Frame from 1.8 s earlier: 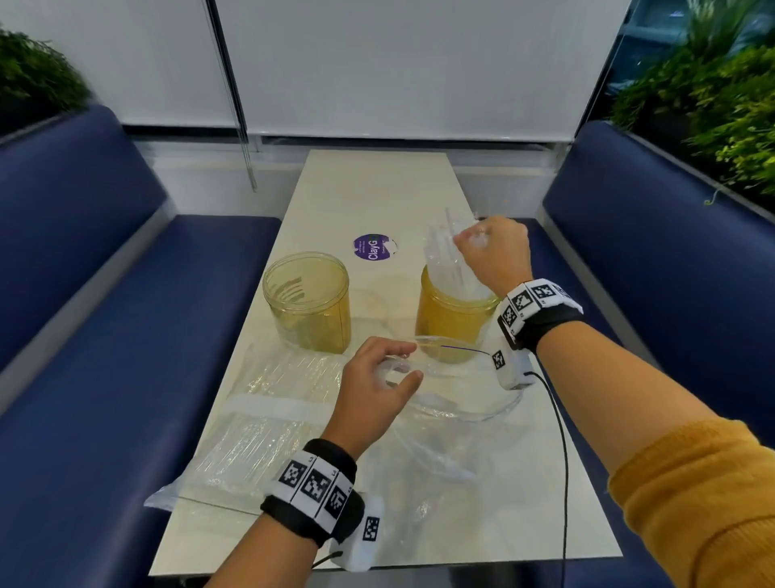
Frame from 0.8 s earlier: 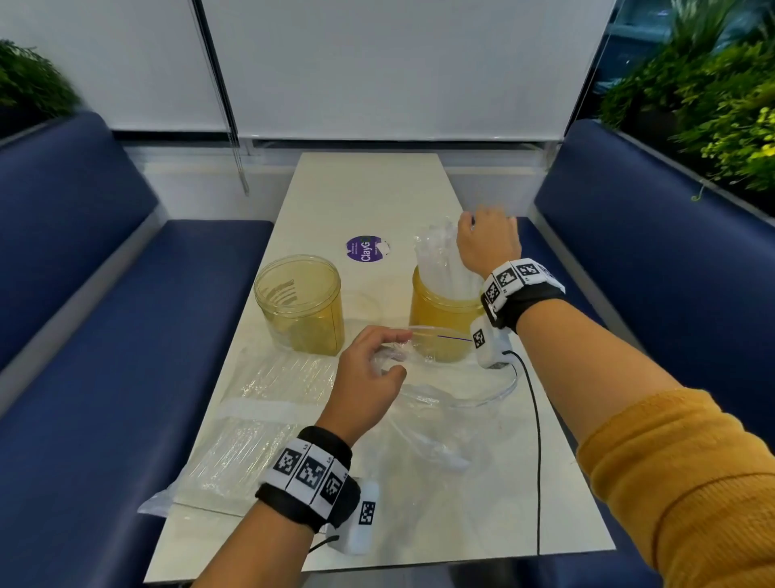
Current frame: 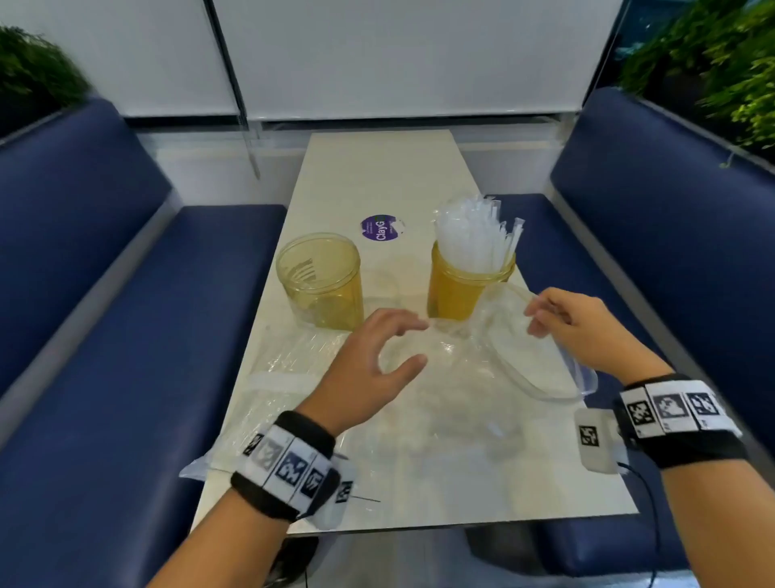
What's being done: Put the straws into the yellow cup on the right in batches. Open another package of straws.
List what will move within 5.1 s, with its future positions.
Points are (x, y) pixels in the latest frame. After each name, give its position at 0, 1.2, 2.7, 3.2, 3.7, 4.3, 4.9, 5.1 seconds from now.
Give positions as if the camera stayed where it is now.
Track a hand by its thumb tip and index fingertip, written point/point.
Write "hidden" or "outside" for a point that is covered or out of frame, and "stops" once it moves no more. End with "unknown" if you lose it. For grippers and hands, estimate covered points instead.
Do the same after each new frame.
empty clear plastic bag: (496, 370) (463, 363) stops
clear zip bag of straws: (276, 388) (275, 397) (271, 391) (277, 437) (281, 429) (296, 400) (286, 402) (287, 410)
left hand: (426, 357)/(430, 327) (275, 413)/(245, 380) (283, 333)/(291, 348) (294, 341)/(289, 376) (293, 350)/(276, 381) (242, 341)/(274, 316) (244, 369)/(263, 313) (245, 365)/(264, 311)
right hand: (541, 313)/(529, 319) (337, 379)/(354, 378) (301, 329)/(295, 364) (294, 342)/(306, 378) (311, 363)/(336, 390) (380, 330)/(373, 321) (317, 296)/(325, 295) (275, 348)/(290, 322)

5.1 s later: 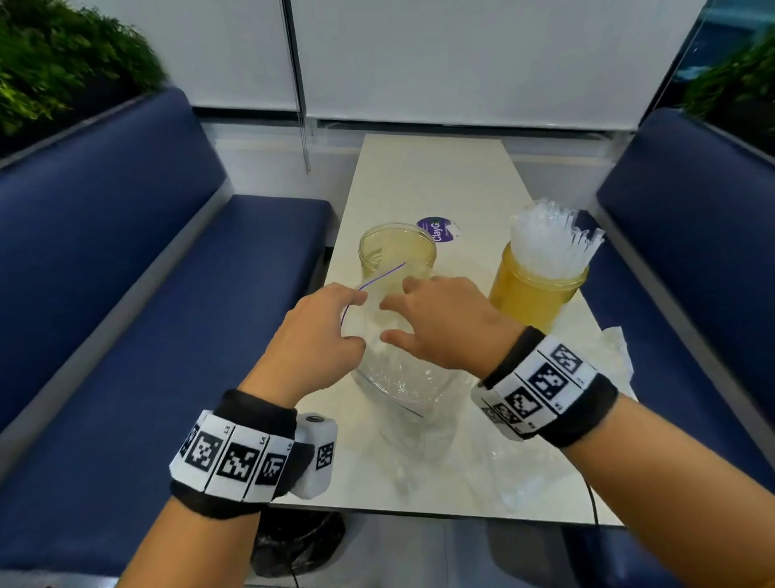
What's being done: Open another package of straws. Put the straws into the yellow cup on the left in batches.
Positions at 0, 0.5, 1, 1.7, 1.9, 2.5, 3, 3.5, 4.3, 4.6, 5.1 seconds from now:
clear zip bag of straws: (412, 382) (404, 385) (410, 380) (389, 382) (382, 387) (373, 366) (352, 363) (348, 372) (345, 387) (359, 388) (364, 385)
bunch of clear wrapped straws: hidden hidden hidden (342, 262) (330, 271) (381, 4) (394, 213) (378, 238) stops
bunch of clear wrapped straws: hidden hidden hidden hidden hidden hidden hidden hidden hidden (354, 322) (369, 288)
left hand: (354, 340)/(369, 292) (356, 333)/(366, 306) (437, 353)/(382, 290) (373, 294)/(374, 292) (348, 298)/(355, 313) (346, 333)/(355, 285) (298, 320)/(329, 275) (319, 318)/(345, 268) (325, 313)/(345, 295) (373, 349)/(352, 291) (347, 298)/(345, 291)
right hand: (379, 328)/(387, 306) (405, 316)/(403, 312) (379, 266)/(379, 261) (300, 293)/(323, 214) (302, 295)/(341, 305) (437, 33)/(427, 79) (383, 204)/(395, 230) (400, 204)/(428, 177) (363, 345)/(346, 330) (375, 325)/(361, 325) (332, 277)/(341, 271)

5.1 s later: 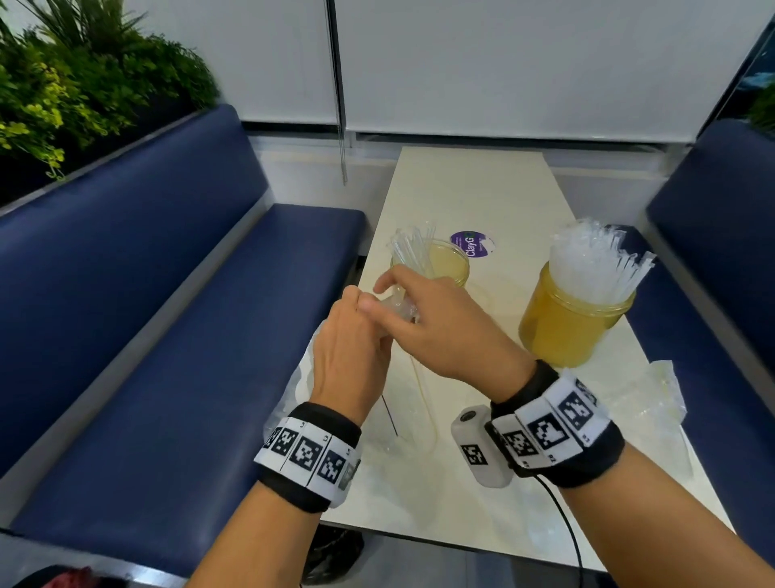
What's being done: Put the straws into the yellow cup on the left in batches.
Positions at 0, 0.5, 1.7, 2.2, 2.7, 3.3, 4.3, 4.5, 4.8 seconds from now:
clear zip bag of straws: (390, 406) (386, 391) (373, 385) (375, 405) (379, 403) (387, 398) (389, 378) (393, 372) (388, 368)
bunch of clear wrapped straws: (400, 309) (403, 268) hidden hidden hidden hidden hidden hidden hidden
bunch of clear wrapped straws: hidden hidden hidden hidden (379, 331) (381, 295) (430, 221) (471, 180) (448, 241)
left hand: (377, 316)/(375, 309) (380, 327)/(367, 301) (343, 316)/(364, 296) (362, 334)/(382, 304) (395, 362)/(377, 303) (392, 307)/(377, 289) (402, 314)/(376, 302) (391, 312)/(376, 296) (387, 303)/(376, 288)
right hand: (363, 298)/(372, 291) (408, 199)/(427, 225) (373, 314)/(390, 334) (375, 374)/(383, 350) (376, 331)/(379, 330) (354, 269)/(371, 253) (476, 95)/(490, 153) (528, 71)/(528, 123) (447, 169)/(460, 190)

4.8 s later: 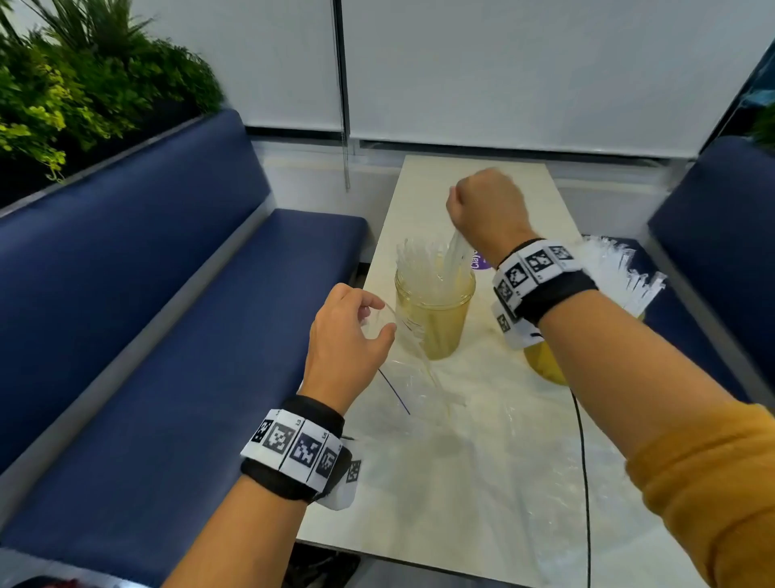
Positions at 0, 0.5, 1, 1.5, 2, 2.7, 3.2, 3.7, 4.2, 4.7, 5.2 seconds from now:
clear zip bag of straws: (394, 388) (392, 389) (400, 395) (393, 412) (391, 416) (395, 418) (402, 414) (396, 410) (387, 385) (384, 378) (394, 390)
bunch of clear wrapped straws: hidden hidden hidden hidden hidden hidden (418, 319) (410, 290) (466, 203) (439, 261) hidden
left hand: (394, 321)/(383, 305) (377, 323)/(380, 303) (386, 334)/(399, 297) (386, 344)/(408, 302) (388, 352)/(412, 309) (438, 384)/(413, 299) (405, 323)/(392, 342) (396, 322)/(403, 315) (359, 339)/(378, 301) (354, 322)/(379, 288) (369, 324)/(397, 301)
right hand: (457, 185)/(469, 206) (430, 257)/(451, 268) (409, 337)/(423, 349) (392, 366)/(408, 344) (397, 376)/(411, 366) (411, 330)/(426, 325) (401, 246)/(423, 282) (379, 273)/(360, 302) (471, 145)/(455, 170) (429, 232)/(444, 201) (399, 282)/(428, 314)

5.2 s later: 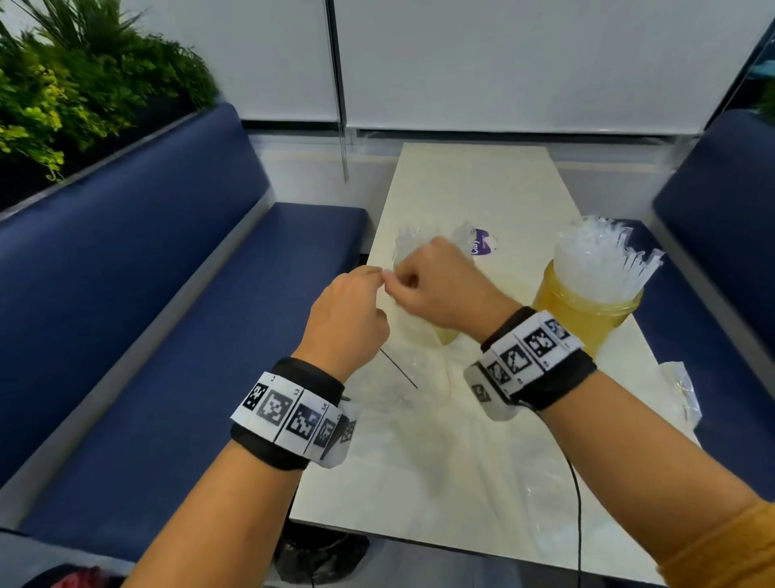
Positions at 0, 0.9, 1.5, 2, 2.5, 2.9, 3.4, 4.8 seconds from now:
clear zip bag of straws: (390, 373) (384, 391) (399, 388) (398, 376) (387, 368) (386, 369) (386, 372) (401, 389)
bunch of clear wrapped straws: hidden hidden (405, 290) (406, 237) (443, 220) (440, 241) hidden hidden
left hand: (363, 309)/(390, 286) (370, 318)/(385, 280) (410, 307)/(397, 297) (409, 302)/(384, 303) (364, 308)/(380, 275) (364, 308)/(378, 278) (367, 309)/(382, 281) (409, 339)/(411, 279)
right hand: (391, 267)/(421, 297) (388, 363)/(395, 356) (388, 277)/(408, 280) (383, 209)/(409, 250) (426, 198)/(449, 224) (425, 231)/(450, 192) (432, 240)/(437, 245) (402, 321)/(417, 330)

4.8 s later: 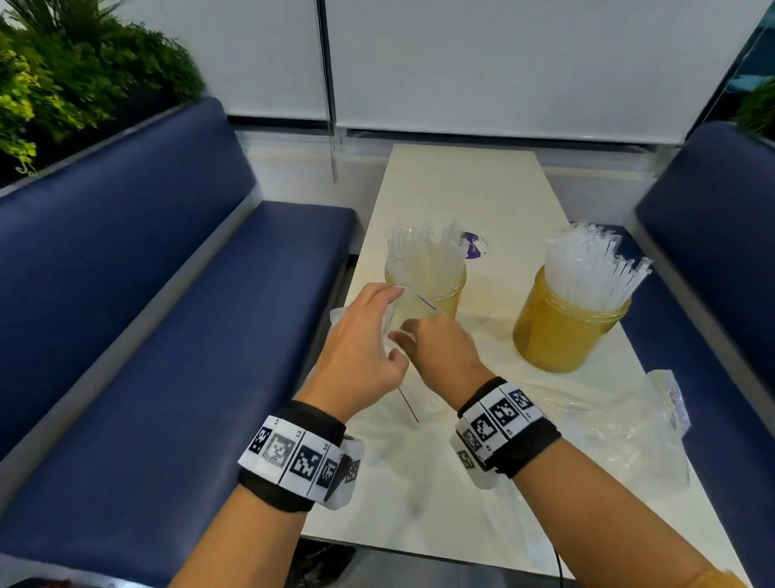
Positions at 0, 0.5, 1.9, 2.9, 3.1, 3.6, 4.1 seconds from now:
clear zip bag of straws: (394, 398) (390, 395) (376, 371) (386, 378) (385, 390) (386, 396) (392, 401)
bunch of clear wrapped straws: hidden (410, 316) (429, 233) hidden hidden hidden hidden
left hand: (402, 347)/(404, 285) (417, 332)/(402, 308) (366, 310)/(370, 280) (375, 330)/(388, 272) (375, 338)/(396, 279) (377, 348)/(397, 293) (441, 377)/(414, 302)
right hand: (394, 327)/(409, 336) (400, 279)/(417, 285) (401, 239)/(437, 224) (404, 302)/(415, 325) (381, 370)/(401, 351) (400, 362)/(399, 351) (399, 302)/(406, 308)

